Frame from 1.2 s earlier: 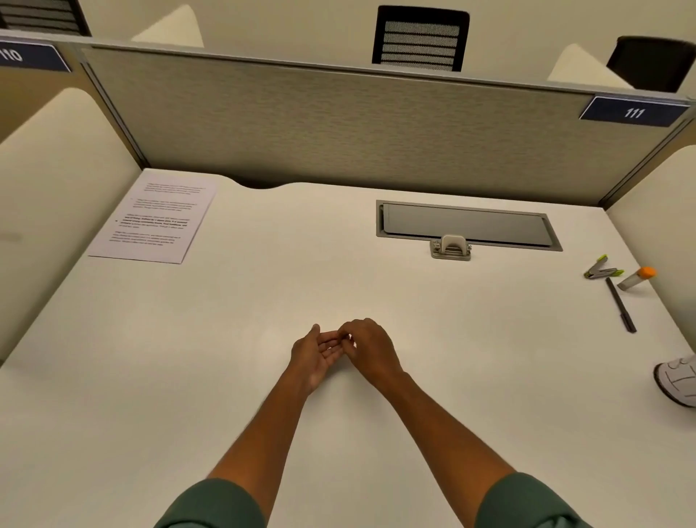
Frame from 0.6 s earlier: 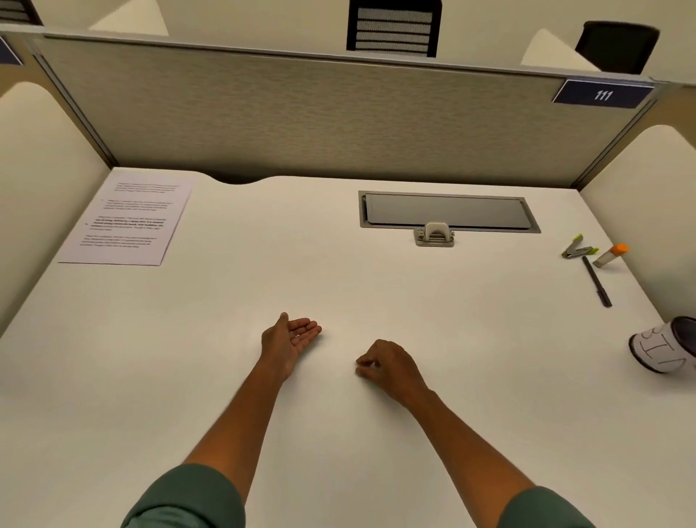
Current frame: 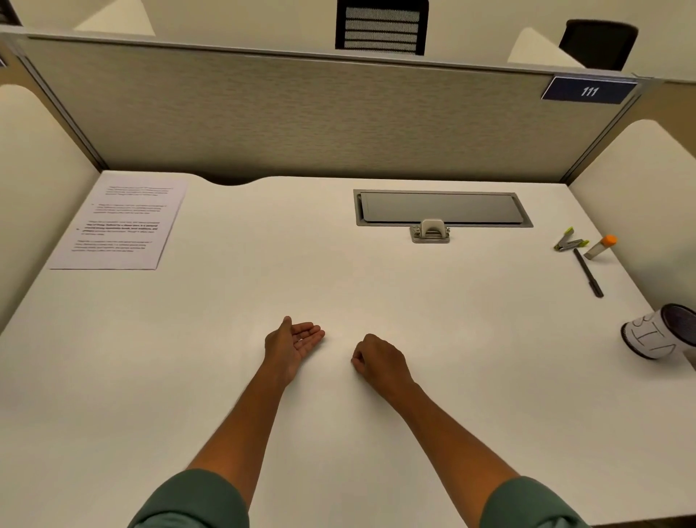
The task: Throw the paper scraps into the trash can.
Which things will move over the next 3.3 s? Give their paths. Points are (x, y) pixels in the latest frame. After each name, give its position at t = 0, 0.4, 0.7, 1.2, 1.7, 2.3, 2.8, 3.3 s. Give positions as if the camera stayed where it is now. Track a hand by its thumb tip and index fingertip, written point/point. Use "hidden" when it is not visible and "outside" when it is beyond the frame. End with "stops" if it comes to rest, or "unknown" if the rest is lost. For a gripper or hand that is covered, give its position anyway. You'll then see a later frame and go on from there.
tiny white paper scraps: (303, 341) (297, 339) (312, 336) (357, 342) (442, 374) (563, 333) (663, 311) hidden
left hand: (290, 321)/(312, 332) (284, 317)/(309, 330) (293, 310)/(325, 325) (358, 321)/(373, 333) (436, 351)/(453, 366) (551, 309)/(578, 325) (656, 284)/(677, 306) outside
right hand: (358, 354)/(361, 359) (364, 338)/(365, 345) (339, 323)/(337, 327) (366, 328)/(372, 333) (471, 337)/(472, 329) (627, 312)/(619, 302) outside outside

